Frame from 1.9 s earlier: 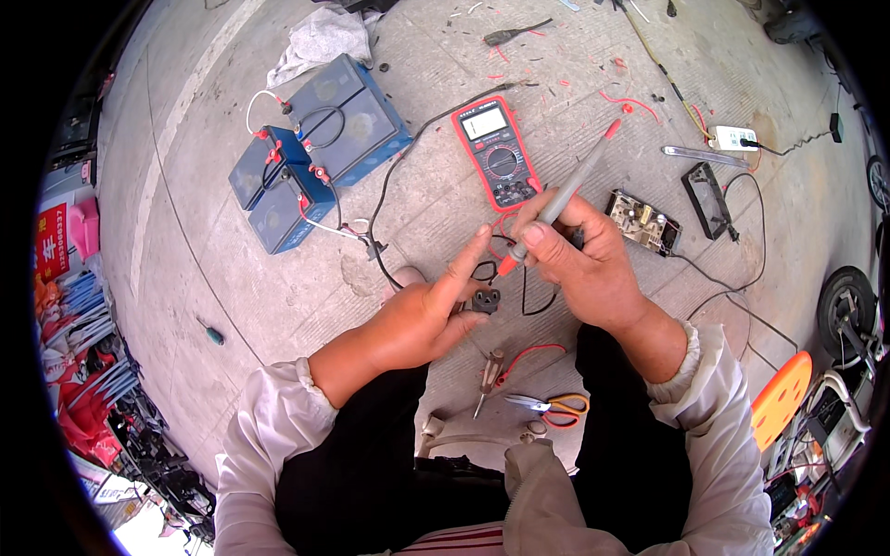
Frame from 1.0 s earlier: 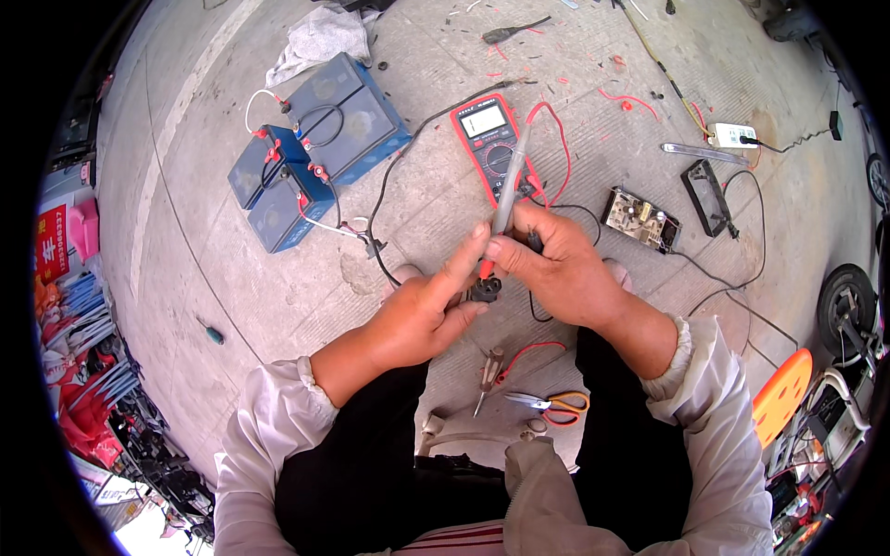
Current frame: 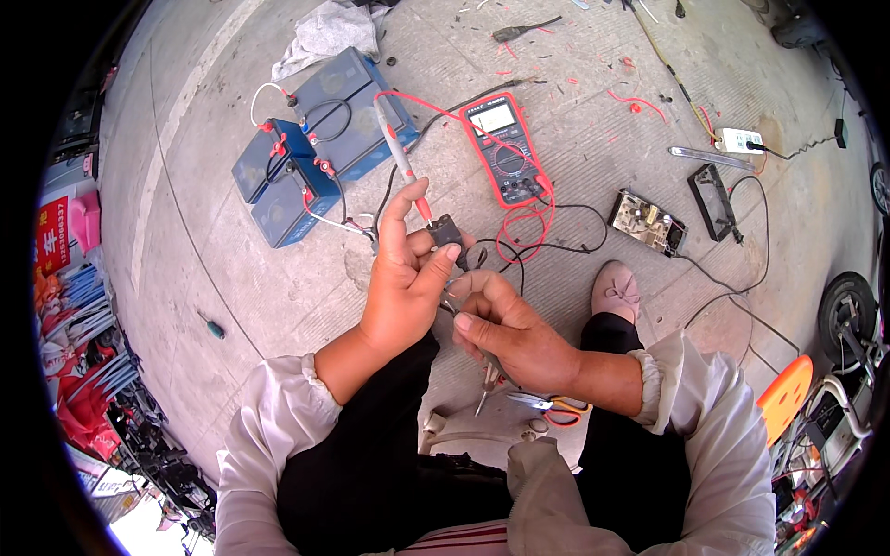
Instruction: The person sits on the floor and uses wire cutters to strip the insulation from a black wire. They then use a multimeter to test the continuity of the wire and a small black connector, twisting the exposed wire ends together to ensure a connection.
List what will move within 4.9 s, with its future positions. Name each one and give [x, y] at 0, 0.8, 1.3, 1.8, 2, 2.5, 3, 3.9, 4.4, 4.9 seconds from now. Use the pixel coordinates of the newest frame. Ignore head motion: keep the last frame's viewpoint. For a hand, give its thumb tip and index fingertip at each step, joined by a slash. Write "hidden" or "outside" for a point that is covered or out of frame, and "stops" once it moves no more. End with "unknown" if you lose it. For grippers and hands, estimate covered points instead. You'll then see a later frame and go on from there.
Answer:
red-tipped grey multimeter probe: [400, 160] [406, 157] [503, 194] [572, 209] [525, 298] [512, 341] stops
black multimeter probe: [480, 349] [483, 339] [554, 252] hidden hidden hidden hidden [535, 372] stops
black cable with socket connector: [463, 265] [467, 265] [485, 298] [471, 301] [458, 296] [475, 280] [487, 284] [464, 284] [465, 279] [467, 275]
left hand: [454, 247]/[419, 185] [458, 250]/[424, 185] [479, 311]/[490, 239] [467, 284]/[478, 269] [444, 265]/[455, 259] [466, 283]/[473, 283] [477, 289]/[482, 289] [434, 251]/[433, 230] [427, 248]/[413, 223] [427, 246]/[414, 221]
right hand: [462, 321]/[451, 299] [470, 311]/[460, 300] [513, 239]/[499, 241] [543, 253]/[533, 255] [518, 332]/[523, 341] [470, 321]/[470, 324] [465, 333]/[459, 333] [493, 313]/[486, 314] stops

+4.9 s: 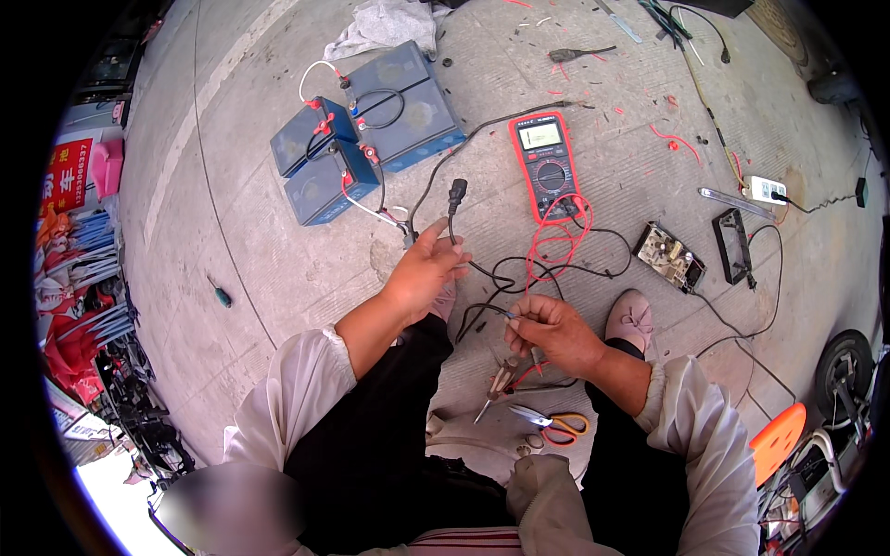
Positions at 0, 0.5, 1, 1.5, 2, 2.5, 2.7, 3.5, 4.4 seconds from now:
black cable with socket connector: [495, 282] [496, 281] [495, 280] [496, 267] [496, 265] [497, 264] [497, 264] [498, 267] [483, 310]
left hand: [460, 248]/[448, 222] [461, 247]/[449, 223] [459, 245]/[449, 223] [500, 301]/[509, 293] [501, 302]/[503, 301] [507, 323]/[504, 307] [507, 327]/[503, 307] [502, 309]/[493, 315] [396, 295]/[407, 312]
right hand: [514, 324]/[509, 325] [514, 322]/[508, 325] [515, 321]/[508, 324] [516, 315]/[512, 321] [528, 302]/[524, 303] [520, 308]/[514, 311] [519, 310]/[512, 311] [520, 306]/[519, 306] [472, 248]/[472, 241]

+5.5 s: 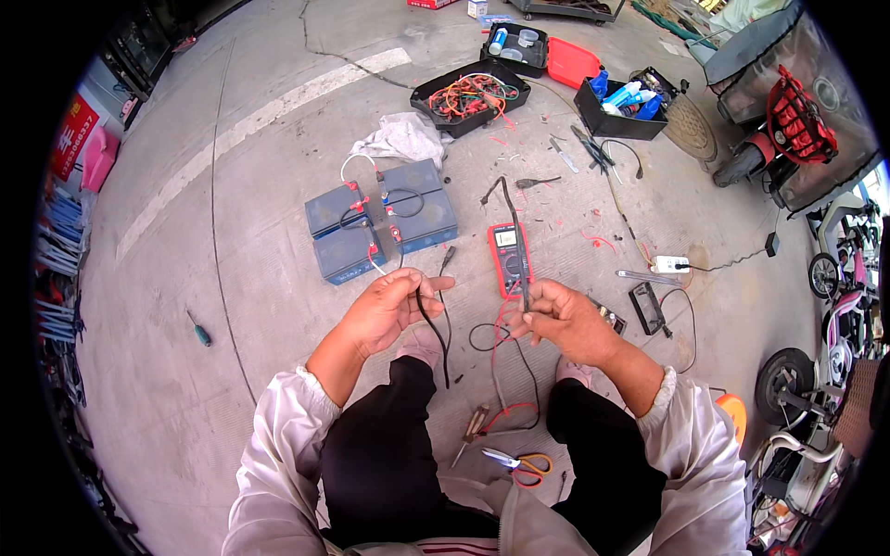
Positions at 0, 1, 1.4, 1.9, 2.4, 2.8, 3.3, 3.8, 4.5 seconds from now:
black cable with socket connector: [444, 347] [503, 485] [560, 471] [546, 491] [567, 489] [583, 481] [575, 479] [576, 481] [577, 471]
black cable with ribbed strain relief: [521, 264] [438, 479] [443, 463] [449, 475] [490, 456] [513, 454] [515, 455] [514, 455] [503, 448]
left hand: [420, 273]/[431, 291] [519, 376]/[521, 402] [494, 355]/[497, 384] [513, 386]/[505, 419] [555, 399]/[551, 426] [564, 394]/[561, 421] [565, 386]/[562, 413] [565, 389]/[568, 411] [562, 394]/[560, 370]
right hand: [530, 323]/[529, 315] [529, 481]/[522, 476] [524, 483]/[518, 475] [519, 449]/[520, 423] [595, 396]/[571, 389] [576, 405]/[554, 400] [596, 387]/[578, 366] [612, 368]/[589, 375] [618, 365]/[590, 371]

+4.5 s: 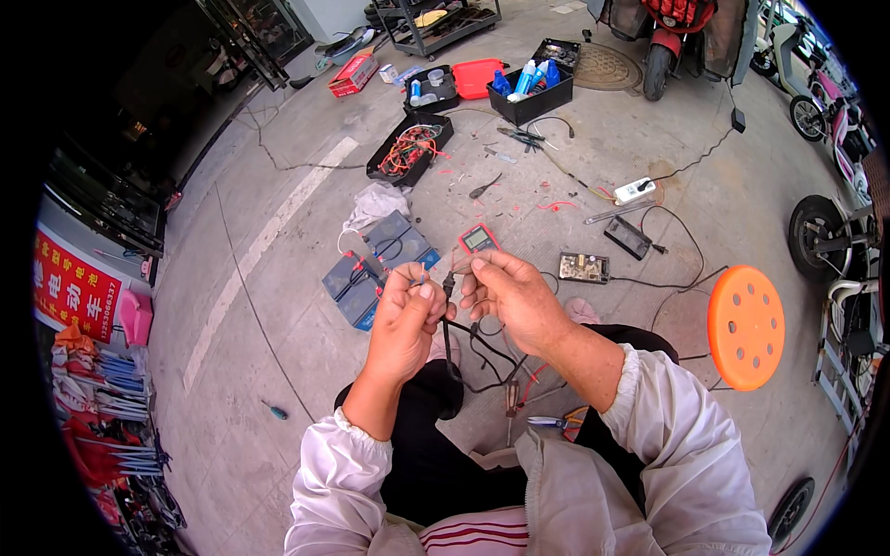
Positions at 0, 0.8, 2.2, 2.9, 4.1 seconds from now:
black cable with socket connector: [492, 350] [495, 347] [482, 360] [476, 362] [475, 381]
black cable with ribbed strain relief: [448, 359] [446, 355] [427, 354] [426, 354] [451, 324]
left hand: [429, 286]/[427, 274] [413, 296]/[423, 275] [382, 277]/[401, 285] [404, 274]/[418, 282] [445, 287]/[445, 296]
right hand: [480, 260]/[461, 272] [478, 264]/[465, 273] [466, 278]/[454, 288] [478, 274]/[471, 266] [491, 260]/[488, 251]

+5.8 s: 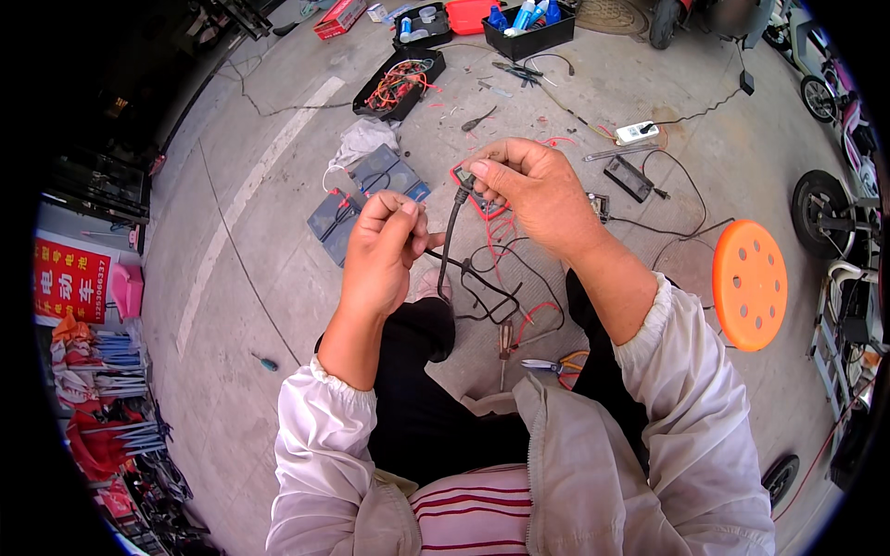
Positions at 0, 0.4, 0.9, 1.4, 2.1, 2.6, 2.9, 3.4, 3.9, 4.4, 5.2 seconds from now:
black cable with socket connector: [487, 284] [477, 264] [420, 220] [419, 235] [427, 284] [432, 299] [443, 311] [446, 310] [470, 287] [453, 306] [455, 306]
black cable with ribbed strain relief: [445, 257] [452, 252] [472, 288] [478, 302] [460, 259] [460, 264] [477, 277] [482, 284] [479, 280] [485, 281] [488, 274]
left hand: [410, 203]/[410, 213] [383, 197]/[385, 207] [282, 201]/[286, 210] [261, 209]/[268, 214] [314, 195]/[318, 202] [397, 200]/[400, 207] [410, 204]/[417, 204] [416, 205]/[424, 196] [407, 209]/[413, 192] [403, 201]/[411, 197] [406, 202]/[415, 199]
right hand: [477, 165]/[470, 169] [506, 138]/[491, 142] [478, 222]/[471, 227] [481, 222]/[474, 230] [485, 177]/[472, 197] [461, 208]/[450, 208] [451, 207]/[440, 208] [444, 217]/[437, 221] [444, 211]/[437, 211] [446, 211]/[435, 210] [444, 217]/[440, 190]

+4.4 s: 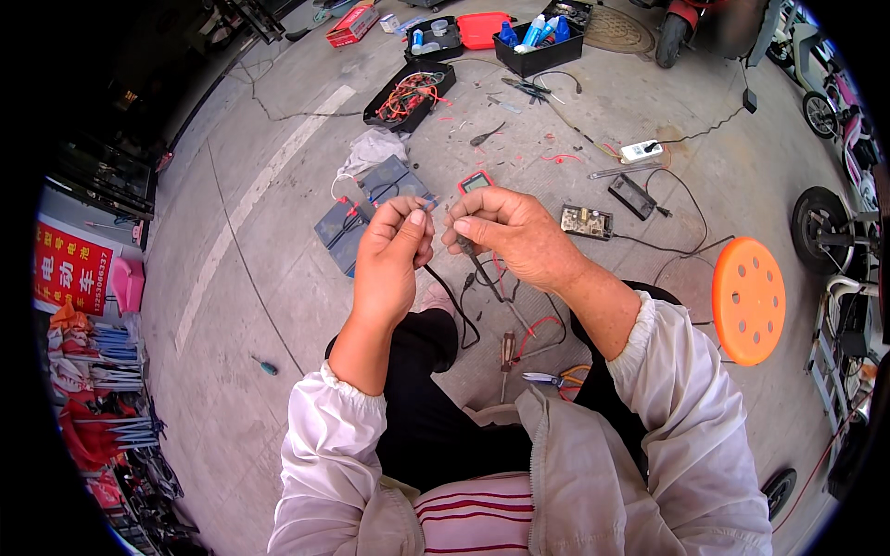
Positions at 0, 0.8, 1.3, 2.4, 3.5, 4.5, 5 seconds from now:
black cable with socket connector: [463, 316] [465, 315] [480, 309] [461, 316] [464, 318] [475, 319] [460, 324]
black cable with ribbed strain relief: [496, 292] [499, 286] [470, 282] [467, 282] [470, 281] [477, 287] [471, 291]
left hand: [419, 212]/[426, 208] [422, 213]/[430, 210] [417, 211]/[430, 207] [423, 213]/[428, 205] [437, 222]/[443, 218] [430, 222]/[437, 222] [434, 237]/[440, 239]
right hand: [461, 223]/[451, 221] [459, 229]/[454, 202] [456, 238]/[458, 210] [455, 235]/[453, 232] [458, 231]/[460, 227] [461, 227]/[465, 222] [462, 241]/[461, 233]

